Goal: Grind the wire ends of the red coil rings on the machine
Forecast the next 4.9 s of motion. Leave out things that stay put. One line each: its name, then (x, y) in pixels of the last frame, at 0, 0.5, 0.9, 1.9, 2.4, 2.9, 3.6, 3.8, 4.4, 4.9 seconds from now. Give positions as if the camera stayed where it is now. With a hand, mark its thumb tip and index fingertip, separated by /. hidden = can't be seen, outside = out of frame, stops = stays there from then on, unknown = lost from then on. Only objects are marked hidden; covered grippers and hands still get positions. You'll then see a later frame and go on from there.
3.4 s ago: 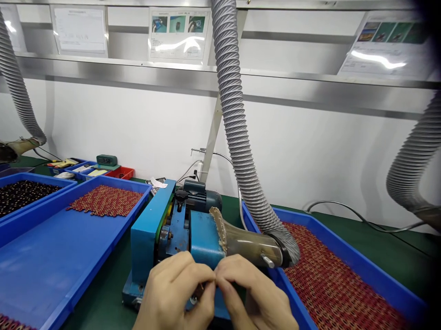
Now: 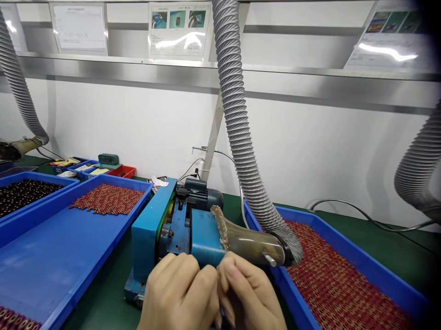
copper-wound red coil ring: hidden (197, 289) (198, 289) (199, 290) (200, 289) hidden hidden hidden (209, 264) (198, 272)
left hand: (201, 271)/(215, 283) (198, 272)/(209, 292) (198, 267)/(210, 283) (202, 275)/(211, 296) (202, 272)/(213, 292) (205, 274)/(215, 295) (218, 271)/(219, 284) (205, 253)/(207, 265) (203, 276)/(203, 254) (183, 240)/(184, 258)
right hand: (226, 257)/(224, 301) (216, 279)/(213, 279) (232, 259)/(227, 298) (219, 283)/(216, 285) (221, 278)/(219, 275) (239, 275)/(228, 301) (227, 274)/(225, 272) (204, 267)/(207, 263) (214, 262)/(211, 255) (204, 270)/(201, 264)

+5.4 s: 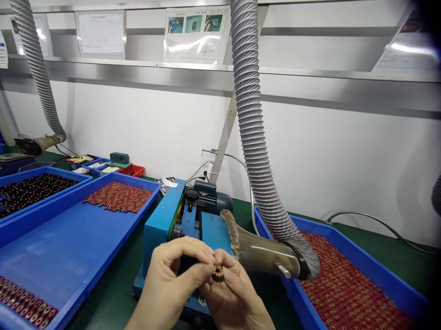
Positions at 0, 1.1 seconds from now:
left hand: (217, 264)/(217, 274) (200, 257)/(210, 271)
right hand: (224, 268)/(219, 262) (226, 277)/(228, 267)

